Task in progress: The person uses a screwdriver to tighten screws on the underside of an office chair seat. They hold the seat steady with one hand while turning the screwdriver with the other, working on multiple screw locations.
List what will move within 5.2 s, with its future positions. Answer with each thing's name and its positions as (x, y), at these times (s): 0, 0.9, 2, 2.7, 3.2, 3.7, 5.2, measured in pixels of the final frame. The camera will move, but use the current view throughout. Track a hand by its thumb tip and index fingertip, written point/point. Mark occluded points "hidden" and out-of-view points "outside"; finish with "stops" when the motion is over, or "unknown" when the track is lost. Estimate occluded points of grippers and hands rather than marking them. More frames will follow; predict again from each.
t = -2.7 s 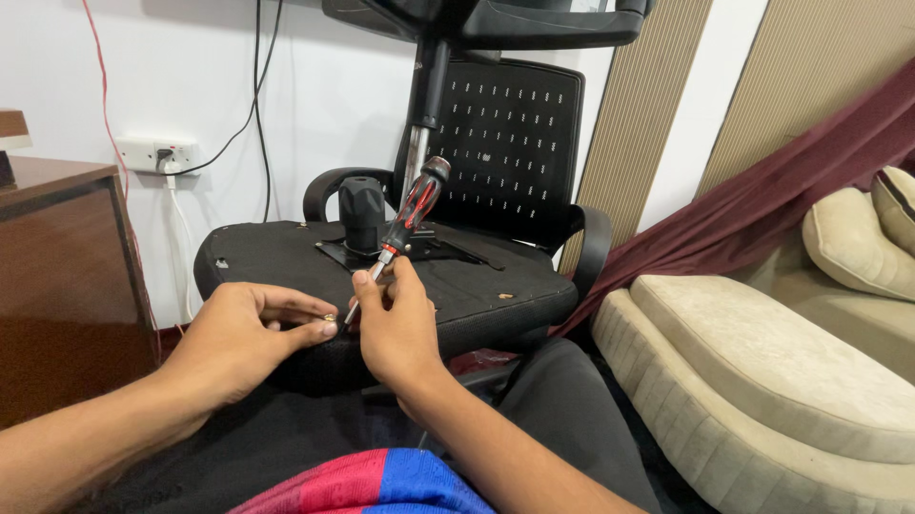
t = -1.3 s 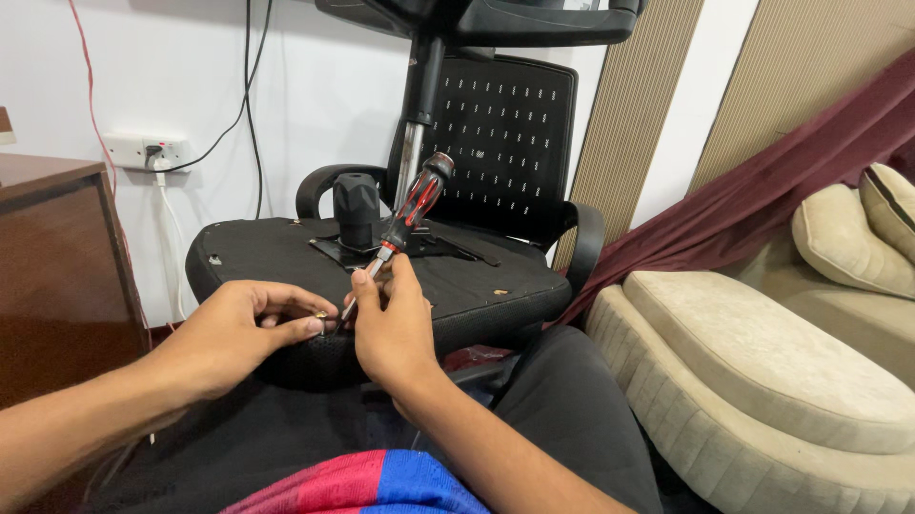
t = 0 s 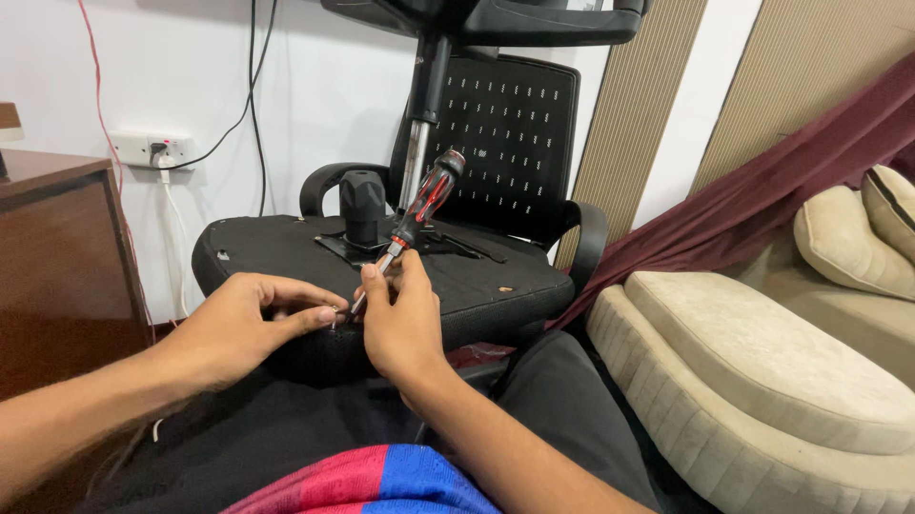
red and black screwdriver: (412, 221) (401, 208) (403, 214) (407, 219) (416, 219) (416, 218) (348, 230)
small metal screw: (335, 320) hidden hidden hidden hidden (354, 312) hidden
left hand: (333, 319)/(341, 312) (346, 316)/(351, 310) (363, 335)/(374, 306) (364, 319)/(371, 302) (369, 316)/(360, 315) (353, 316)/(374, 293) (355, 310)/(361, 308)
right hand: (367, 266)/(371, 276) (364, 262)/(374, 273) (387, 259)/(391, 266) (389, 263)/(392, 279) (396, 264)/(399, 274) (388, 261)/(391, 281) (373, 276)/(368, 285)

